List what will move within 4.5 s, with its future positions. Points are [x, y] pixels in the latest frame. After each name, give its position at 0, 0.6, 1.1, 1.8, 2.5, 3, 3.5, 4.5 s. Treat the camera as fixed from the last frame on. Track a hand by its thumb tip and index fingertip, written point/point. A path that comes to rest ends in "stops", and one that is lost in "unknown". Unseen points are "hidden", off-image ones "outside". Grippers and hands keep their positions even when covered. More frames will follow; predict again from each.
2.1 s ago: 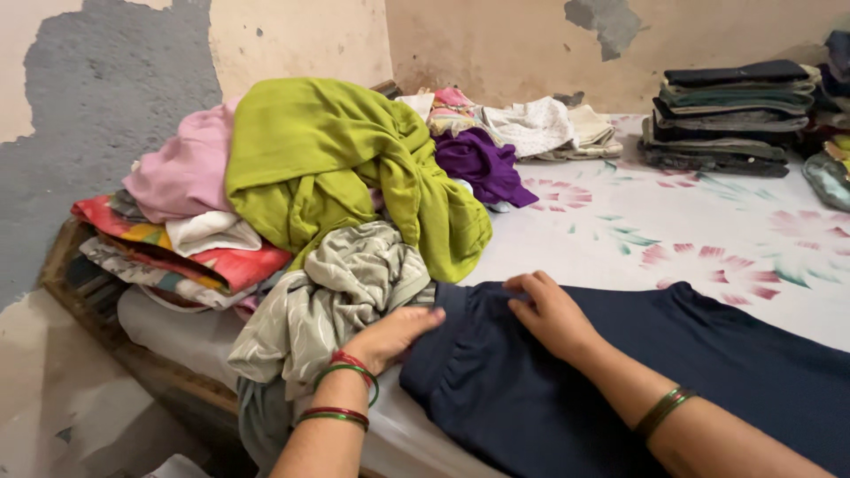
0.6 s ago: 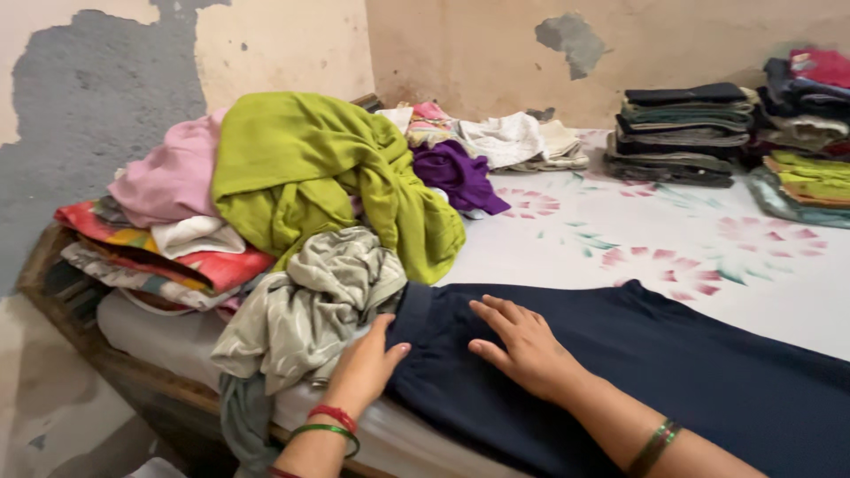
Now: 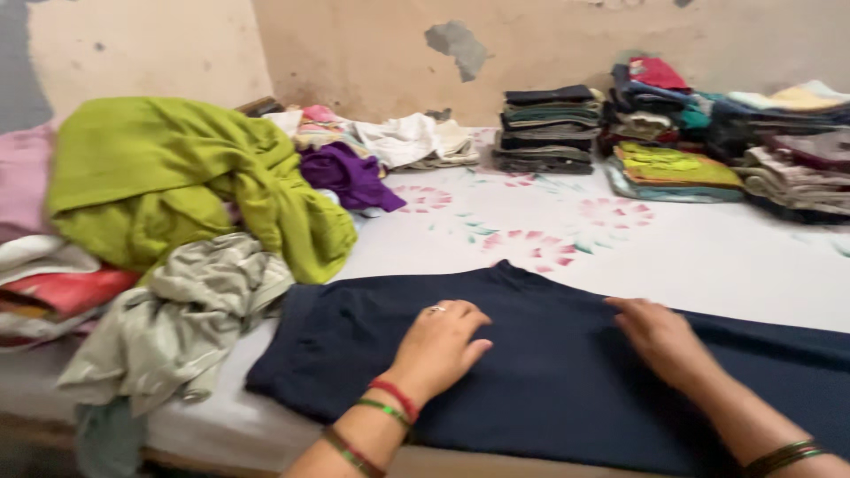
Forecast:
navy blue trousers: [538, 361] [543, 368] [557, 372] [552, 370] [538, 364] [575, 374] [567, 360] [620, 357]
left hand: [488, 346]/[485, 324] [605, 305]/[598, 306] [603, 329]/[598, 314] [586, 315]/[580, 300] [492, 282]/[483, 273] [613, 301]/[608, 292] [754, 342]/[741, 330] outside
right hand: [623, 324]/[614, 305] [700, 348]/[691, 330] [706, 352]/[709, 343] [710, 330]/[717, 328] [708, 327]/[711, 328] [781, 336]/[787, 340] outside outside

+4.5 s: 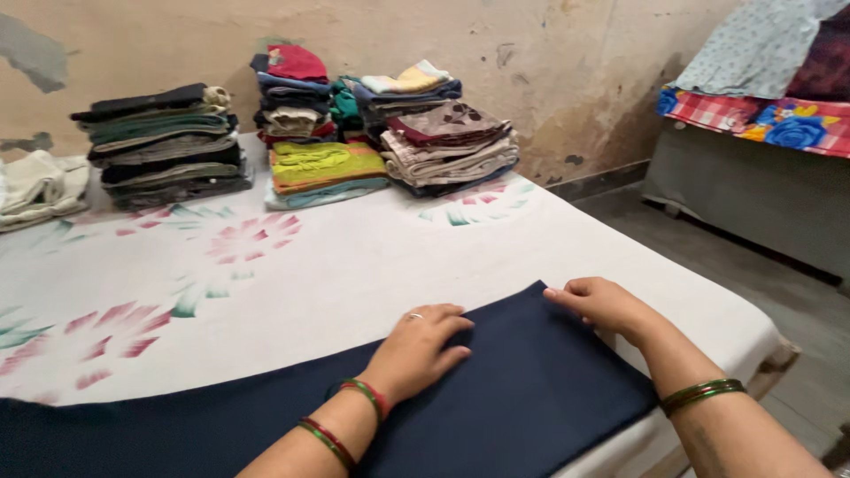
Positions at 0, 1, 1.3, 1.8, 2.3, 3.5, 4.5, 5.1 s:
navy blue trousers: [252, 438] [292, 421] [315, 410] [320, 400] [313, 402] [313, 402] outside outside
left hand: [465, 354]/[466, 326] [512, 318]/[505, 291] [541, 308]/[540, 286] [542, 301]/[539, 287] [542, 344]/[527, 307] outside/[249, 451] outside outside
right hand: [546, 294]/[566, 317] [564, 294]/[560, 279] [589, 286]/[573, 284] [573, 291]/[557, 295] [567, 291]/[560, 278] [423, 449]/[422, 377] outside outside

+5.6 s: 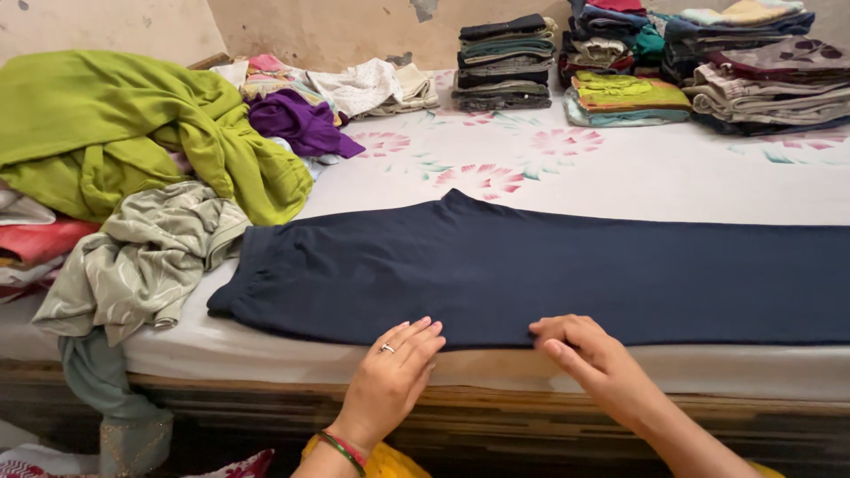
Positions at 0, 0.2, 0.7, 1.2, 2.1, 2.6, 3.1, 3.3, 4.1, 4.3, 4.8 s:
navy blue trousers: [478, 279] [478, 279] [478, 279] [478, 279] [478, 279] [478, 279] [495, 281] [493, 281] [493, 290] stops
left hand: [432, 362]/[440, 338] [402, 356]/[408, 326] [334, 358]/[355, 323] [385, 285]/[360, 255] [340, 264]/[314, 236] [340, 263]/[313, 236] [339, 264]/[314, 237] [339, 265]/[314, 238] [342, 265]/[315, 236] [379, 251]/[360, 217] [573, 294]/[553, 256]
right hand: [553, 347]/[548, 355] [531, 363]/[541, 366] [463, 323]/[458, 311] [461, 271]/[464, 239] [403, 216]/[405, 207] [417, 210]/[416, 203] [470, 214]/[473, 202] [468, 211]/[473, 204] [480, 243]/[489, 210] [522, 260]/[532, 225] [732, 279]/[757, 246]

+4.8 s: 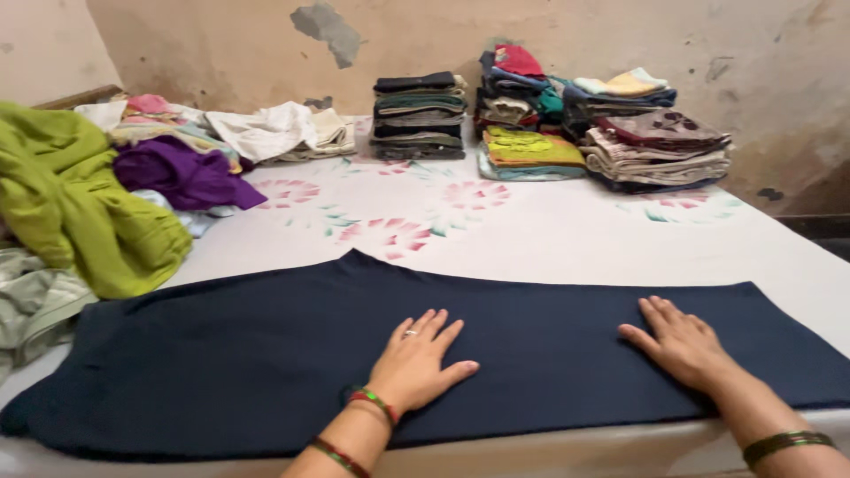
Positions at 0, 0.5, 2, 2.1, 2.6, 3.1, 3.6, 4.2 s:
navy blue trousers: [398, 356] [406, 355] [360, 354] [358, 352] [358, 354] [355, 354] stops
left hand: [474, 365]/[456, 321] [464, 366]/[449, 323] [446, 325]/[439, 294] [445, 325]/[438, 294] [470, 268]/[466, 263] [414, 323]/[413, 289] [403, 345]/[399, 301] [404, 358]/[401, 312]
right hand: [627, 333]/[646, 299] [747, 322]/[761, 310] [590, 386]/[606, 331] [589, 404]/[608, 339] [550, 398]/[586, 325] [623, 402]/[598, 363] [623, 401]/[600, 373] [620, 401]/[600, 376]

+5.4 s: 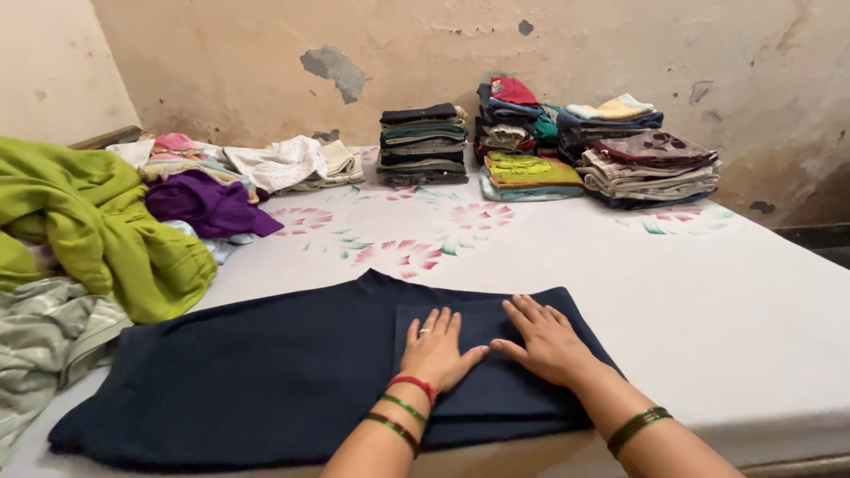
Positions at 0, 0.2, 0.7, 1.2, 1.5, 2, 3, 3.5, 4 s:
left hand: [485, 350]/[455, 312] [482, 351]/[444, 314] [476, 352]/[443, 319] [428, 343]/[389, 310] [383, 307]/[365, 285] [387, 300]/[381, 285] [370, 321]/[371, 311] [384, 333]/[372, 328] [375, 321]/[366, 320]
right hand: [497, 344]/[509, 302] [518, 336]/[541, 305] [527, 330]/[556, 305] [545, 307]/[568, 311] [471, 288]/[469, 283] [421, 308]/[415, 297] [434, 304]/[434, 288] [436, 298]/[433, 296] [427, 309]/[425, 300]

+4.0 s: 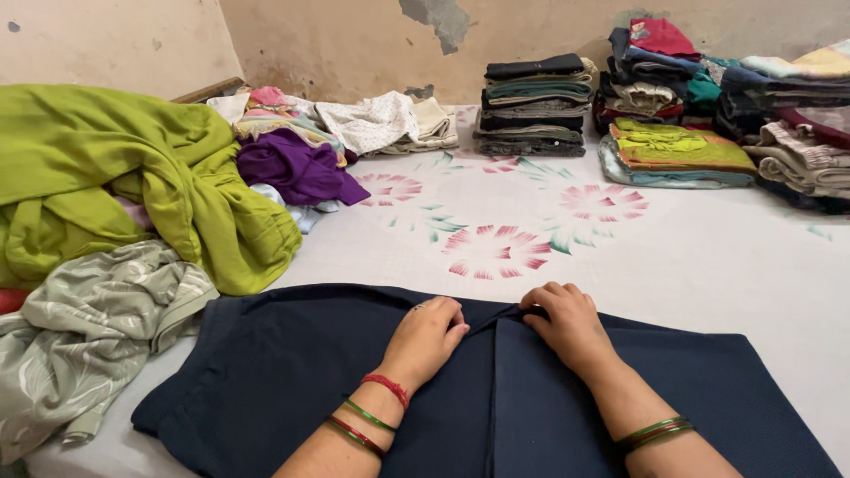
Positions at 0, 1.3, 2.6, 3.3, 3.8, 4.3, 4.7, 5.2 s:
navy blue trousers: [462, 392] [464, 390] [463, 390] [467, 394] [468, 392] [469, 393] [479, 403] [479, 403]
left hand: [467, 327]/[456, 323] [460, 305]/[453, 305] [464, 338]/[451, 333] [464, 338]/[491, 319] [464, 339]/[489, 328] [467, 341]/[482, 331] [472, 368]/[473, 334] [451, 399]/[450, 365]
right hand: [528, 318]/[527, 307] [533, 313]/[535, 310] [567, 316]/[557, 317] [522, 346]/[524, 325] [519, 324]/[519, 300] [515, 337]/[507, 332] [489, 342]/[497, 309] [425, 310]/[456, 297]

